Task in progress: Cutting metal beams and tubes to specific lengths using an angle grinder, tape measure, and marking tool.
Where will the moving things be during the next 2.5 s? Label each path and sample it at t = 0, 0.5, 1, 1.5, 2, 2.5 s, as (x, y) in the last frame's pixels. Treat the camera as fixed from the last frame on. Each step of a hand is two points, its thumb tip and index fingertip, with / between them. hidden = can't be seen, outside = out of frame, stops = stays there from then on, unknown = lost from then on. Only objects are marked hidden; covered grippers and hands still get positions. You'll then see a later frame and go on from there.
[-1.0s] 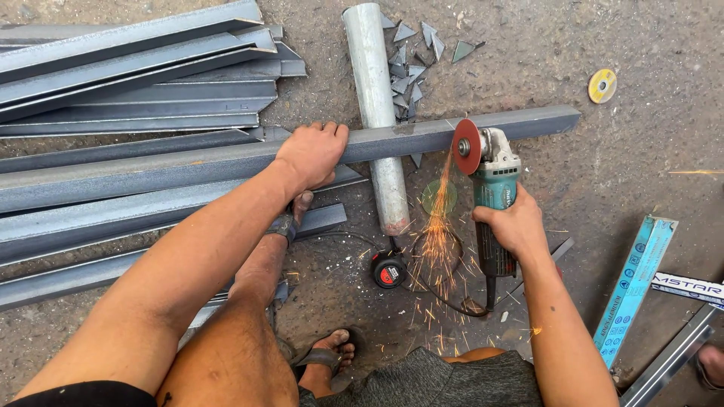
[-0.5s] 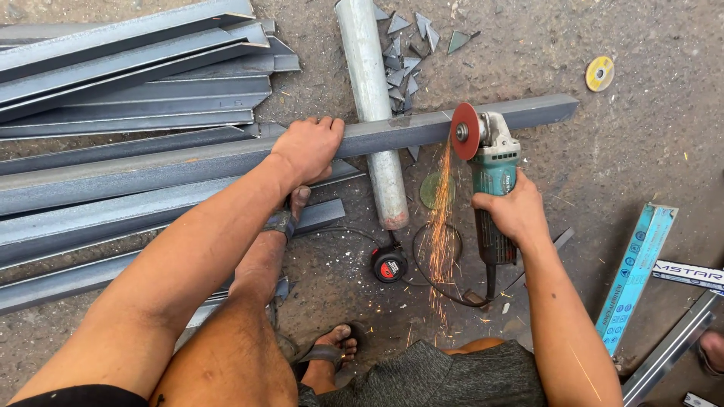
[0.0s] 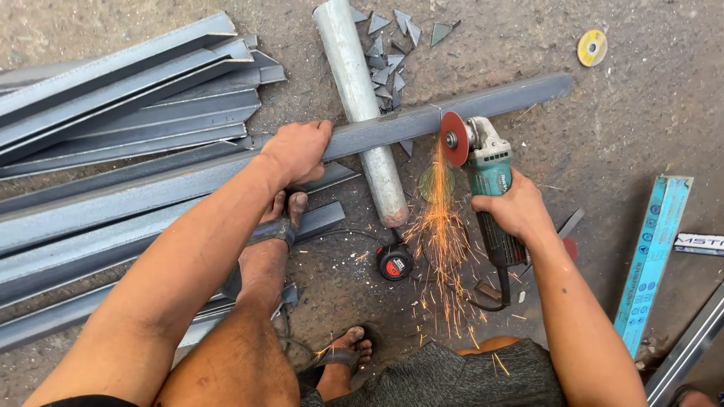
right hand: (470, 209)/(492, 188) (470, 202)/(493, 180) (476, 205)/(494, 182) (486, 199)/(497, 188) (482, 204)/(495, 191) (478, 208)/(493, 185)

